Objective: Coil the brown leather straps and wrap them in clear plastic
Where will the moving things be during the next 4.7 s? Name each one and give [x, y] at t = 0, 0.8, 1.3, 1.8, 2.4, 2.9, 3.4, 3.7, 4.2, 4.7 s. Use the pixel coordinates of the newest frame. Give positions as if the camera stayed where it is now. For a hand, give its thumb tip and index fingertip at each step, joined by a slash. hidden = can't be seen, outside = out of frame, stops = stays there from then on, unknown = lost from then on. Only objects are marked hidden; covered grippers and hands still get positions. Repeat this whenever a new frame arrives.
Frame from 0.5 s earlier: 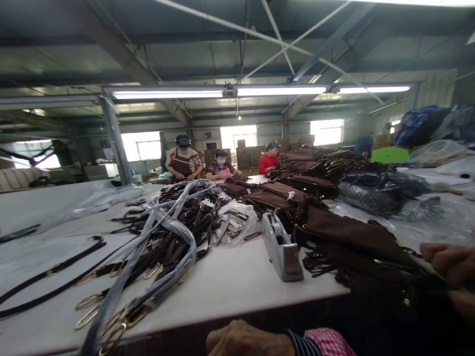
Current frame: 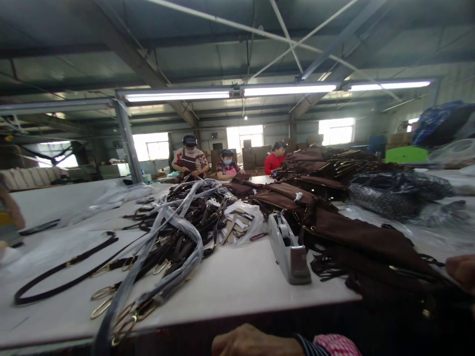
coiled brown strap in clear plastic: hidden outside [198, 349] [196, 338] [201, 334] [206, 329] [206, 336] [204, 350] [205, 321] [222, 263]

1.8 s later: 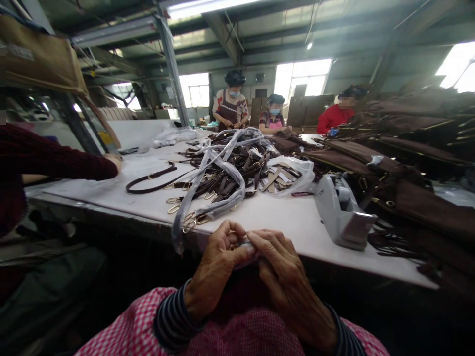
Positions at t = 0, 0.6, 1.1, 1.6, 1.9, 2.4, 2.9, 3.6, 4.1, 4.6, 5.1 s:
coiled brown strap in clear plastic: [246, 251] [251, 250] [255, 249] [257, 253] [254, 261] [256, 243] [264, 206] [263, 201] [261, 199] stops
piece of clear tape: hidden hidden hidden hidden hidden hidden hidden [356, 201] [365, 222] [302, 229] [265, 197]
left hand: [259, 249]/[244, 240] [261, 248]/[257, 242] [265, 248]/[262, 244] [268, 248]/[267, 243] [261, 250]/[260, 245] [263, 239]/[259, 233] [264, 210]/[269, 211] [266, 204]/[267, 203] [265, 202]/[265, 200] [263, 198]/[263, 195] [262, 199]/[262, 196]
right hand: [263, 259]/[243, 237] [270, 252]/[258, 241] [273, 247]/[260, 249] [278, 249]/[266, 259] [276, 259]/[257, 250] [279, 252]/[259, 236] [375, 202]/[367, 208] [358, 201]/[362, 210] [360, 216]/[369, 234] [305, 220]/[310, 234] [263, 193]/[269, 205]

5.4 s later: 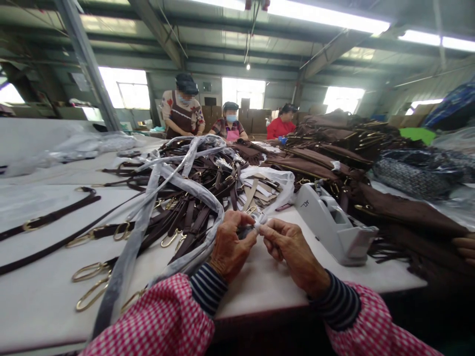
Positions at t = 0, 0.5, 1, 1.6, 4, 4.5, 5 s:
coiled brown strap in clear plastic: [249, 229] [240, 226] [230, 216] [232, 228] [250, 154] stops
left hand: [254, 229]/[253, 225] [253, 226]/[247, 223] [236, 211]/[228, 207] [237, 216]/[229, 212] [242, 229]/[234, 231] [241, 246]/[237, 244] [239, 237]/[234, 240]
right hand: [258, 224]/[266, 238] [252, 219]/[259, 235] [237, 211]/[242, 228] [242, 223]/[233, 217] unknown

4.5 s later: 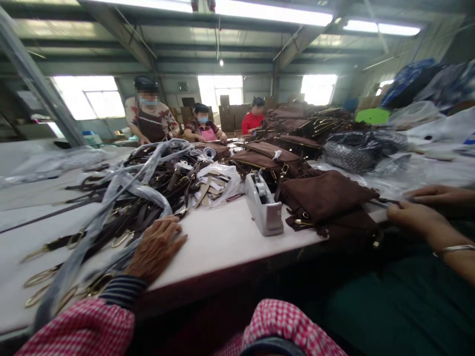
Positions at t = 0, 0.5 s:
left hand: [184, 235]/[183, 234] [175, 227]/[174, 230]

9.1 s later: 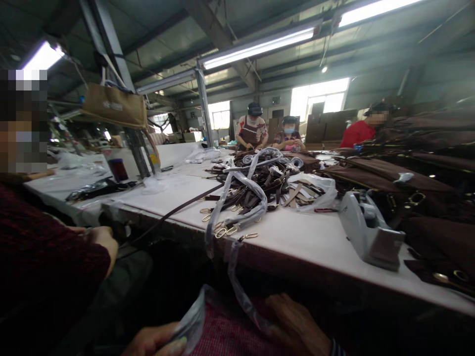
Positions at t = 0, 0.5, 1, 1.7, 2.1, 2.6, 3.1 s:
long brown strap in clear plastic sleeve: [241, 297] [256, 274] [281, 244] [296, 225] [295, 231] [296, 236] [287, 247]
right hand: [269, 331]/[263, 313] [253, 241]/[256, 269] [266, 211]/[269, 230] [283, 186]/[279, 205] [278, 187]/[281, 210] [280, 190]/[279, 200] [274, 205]/[268, 205]

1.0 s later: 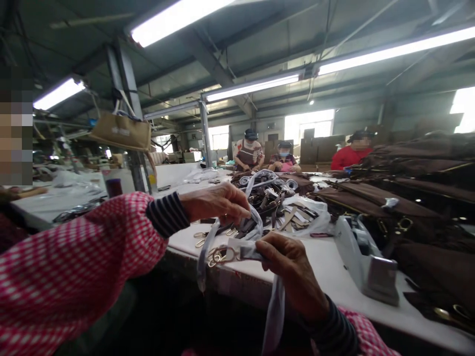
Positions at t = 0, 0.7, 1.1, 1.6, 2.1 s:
long brown strap in clear plastic sleeve: [273, 277] [286, 257] [285, 262] [288, 267] [280, 279]
left hand: [255, 217]/[249, 220] [264, 213]/[246, 227] [267, 218]/[254, 231] [253, 222]/[255, 232] [256, 246]/[257, 251]
right hand: [258, 241]/[262, 261] [273, 216]/[271, 235] [268, 217]/[273, 240] [271, 220]/[271, 228] [266, 234]/[261, 233]

